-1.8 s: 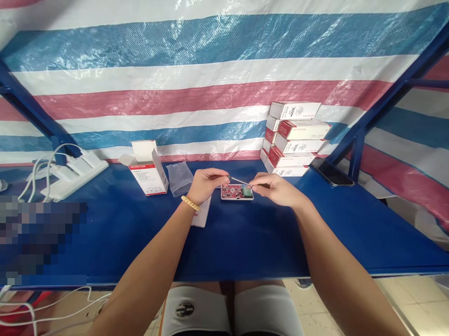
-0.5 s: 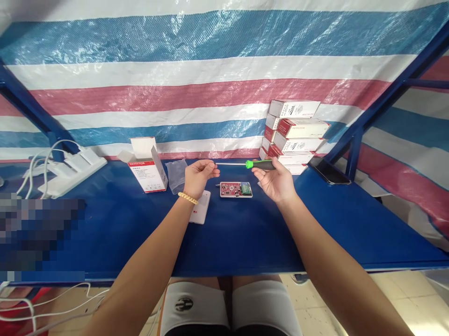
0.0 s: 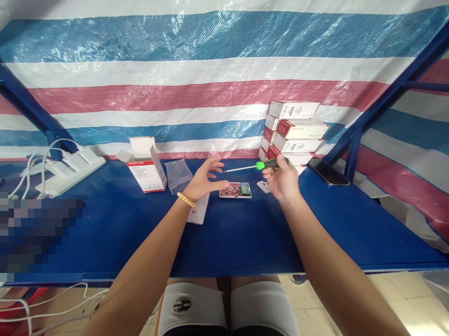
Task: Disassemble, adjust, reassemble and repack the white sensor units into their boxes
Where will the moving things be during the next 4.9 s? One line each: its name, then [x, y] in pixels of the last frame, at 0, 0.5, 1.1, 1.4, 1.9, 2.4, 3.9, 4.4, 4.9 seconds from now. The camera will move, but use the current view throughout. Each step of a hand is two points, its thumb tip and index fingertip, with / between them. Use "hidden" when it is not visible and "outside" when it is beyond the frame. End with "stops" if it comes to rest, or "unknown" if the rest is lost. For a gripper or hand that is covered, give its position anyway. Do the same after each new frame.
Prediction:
green and black screwdriver: [258, 166] [279, 170] [272, 176] [263, 180] [260, 180] [235, 163] [266, 166] [268, 165] [262, 163]
sensor base with red circuit board: [235, 190] [241, 200] [253, 222] [253, 221] [252, 214] [241, 193] stops
left hand: [231, 184]/[224, 162] [228, 205]/[238, 185] [238, 227]/[250, 208] [238, 226]/[251, 208] [239, 222]/[246, 203] [238, 204]/[231, 192] [236, 189]/[235, 194] [235, 187]/[232, 191] [235, 187]/[231, 191]
right hand: [278, 150]/[275, 158] [303, 146]/[295, 151] [292, 150]/[284, 138] [276, 154]/[273, 141] [267, 162]/[270, 140] [232, 143]/[228, 135] [276, 149]/[291, 131] [278, 149]/[294, 130] [271, 151]/[296, 130]

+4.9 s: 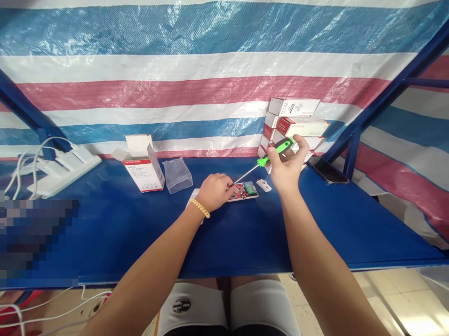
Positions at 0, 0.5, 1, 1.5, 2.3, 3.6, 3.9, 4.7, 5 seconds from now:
green and black screwdriver: [262, 161] [262, 163] [254, 167] [252, 168] [251, 168] [252, 168] stops
sensor base with red circuit board: [241, 191] [244, 196] [246, 202] stops
left hand: [234, 186]/[231, 190] [233, 204]/[238, 193] [235, 208]/[240, 197] [236, 208]/[240, 197] [235, 208]/[240, 199] [235, 209]/[237, 200] [235, 210]/[239, 201] [234, 210]/[235, 197] [234, 210]/[236, 194]
right hand: [272, 149]/[296, 127] [267, 149]/[291, 123] [254, 156]/[273, 129] [252, 158]/[268, 132] [252, 158]/[265, 133] [253, 158]/[268, 132] [255, 157]/[269, 132] [259, 155]/[276, 129] [258, 156]/[272, 130]

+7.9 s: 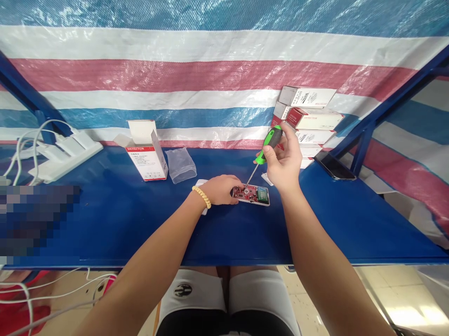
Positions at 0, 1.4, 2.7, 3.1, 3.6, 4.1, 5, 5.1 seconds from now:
right hand: [265, 148]/[280, 121] [265, 149]/[275, 124] [260, 148]/[277, 125] [263, 148]/[274, 126] [264, 146]/[277, 126] [257, 149]/[272, 127] [259, 150]/[263, 128] [255, 150]/[263, 128]

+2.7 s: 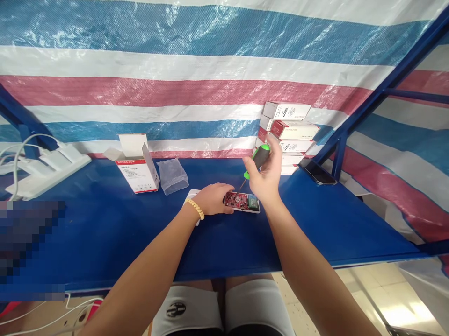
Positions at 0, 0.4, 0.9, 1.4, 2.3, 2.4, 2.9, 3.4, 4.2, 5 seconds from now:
green and black screwdriver: [250, 173] [249, 172] [248, 171] [248, 172] [243, 172] [243, 172] [246, 171] [278, 159] [273, 160] [262, 161]
sensor base with red circuit board: [242, 202] [242, 201] [242, 201] [242, 202] [242, 202] [242, 202] [243, 205] [234, 191] stops
left hand: [233, 211]/[234, 192] [234, 212]/[234, 194] [233, 212]/[234, 194] [233, 212]/[233, 195] [234, 212]/[234, 194] [234, 212]/[233, 195] [233, 212]/[235, 197] [229, 202]/[224, 188] [234, 193]/[228, 178] [233, 187]/[231, 190]
right hand: [247, 159]/[261, 138] [249, 159]/[258, 139] [250, 157]/[261, 139] [244, 160]/[257, 140] [246, 161]/[248, 141] [242, 161]/[248, 141] [243, 158]/[255, 142] [290, 147]/[306, 135] [291, 146]/[303, 138] [281, 146]/[289, 141]

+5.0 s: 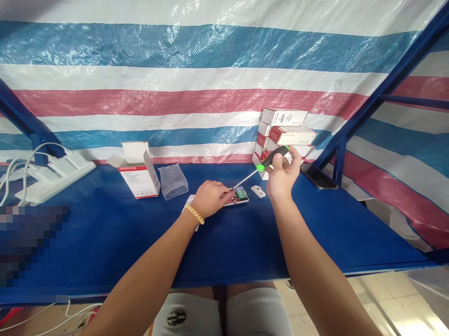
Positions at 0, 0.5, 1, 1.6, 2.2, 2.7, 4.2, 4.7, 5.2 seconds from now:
green and black screwdriver: [260, 167] [261, 164] [258, 166] [270, 169] [265, 172] [266, 183] hidden [255, 204] [255, 204]
sensor base with red circuit board: [234, 196] [234, 197] [234, 197] [234, 197] [239, 206] [229, 191] [233, 188] [221, 192] [223, 195]
white sensor cover: [191, 203] [191, 203] [191, 203] [191, 203] [191, 203] [191, 203] [221, 188] [228, 179] [223, 183]
left hand: [232, 192]/[230, 196] [226, 183]/[227, 188] [227, 183]/[225, 194] [229, 206]/[227, 188] [228, 215]/[236, 188] [223, 198]/[221, 188] [221, 196]/[226, 180] [218, 201]/[213, 170] [219, 196]/[199, 155]
right hand: [278, 152]/[286, 147] [281, 151]/[289, 149] [276, 151]/[283, 151] [288, 151]/[295, 143] [279, 155]/[294, 136] [260, 160]/[262, 151] [224, 197]/[218, 177] [236, 187]/[233, 169] [233, 193]/[229, 175]

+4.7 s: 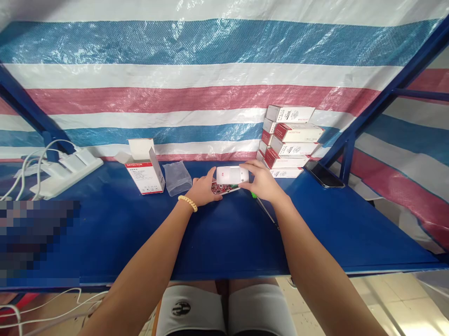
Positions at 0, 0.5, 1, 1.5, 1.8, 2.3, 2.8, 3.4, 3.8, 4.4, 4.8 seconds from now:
sensor base with red circuit board: [224, 189] [227, 192] [222, 191] [223, 187] [225, 188] [224, 199] [221, 187] [229, 193] [228, 192] [224, 185] [221, 174]
white sensor cover: [232, 175] [227, 180] [230, 180] [263, 169] [248, 181] [236, 183] [231, 178] [229, 181] [228, 182] [224, 180] [221, 171]
left hand: [222, 198]/[216, 167] [223, 193]/[203, 152] [224, 191]/[207, 150] [224, 191]/[210, 151] [231, 190]/[224, 161] [239, 196]/[236, 172] [223, 179]/[215, 157] [227, 190]/[219, 159] [227, 189]/[218, 159] [222, 174]/[211, 160] [207, 159]/[205, 160]
right hand: [240, 184]/[236, 166] [236, 190]/[233, 172] [236, 196]/[230, 178] [273, 157]/[273, 141] [242, 163]/[248, 164] [234, 174]/[235, 165] [227, 189]/[226, 167] [234, 196]/[221, 170] [233, 197]/[221, 171] [230, 192]/[220, 174] [227, 181]/[225, 164]

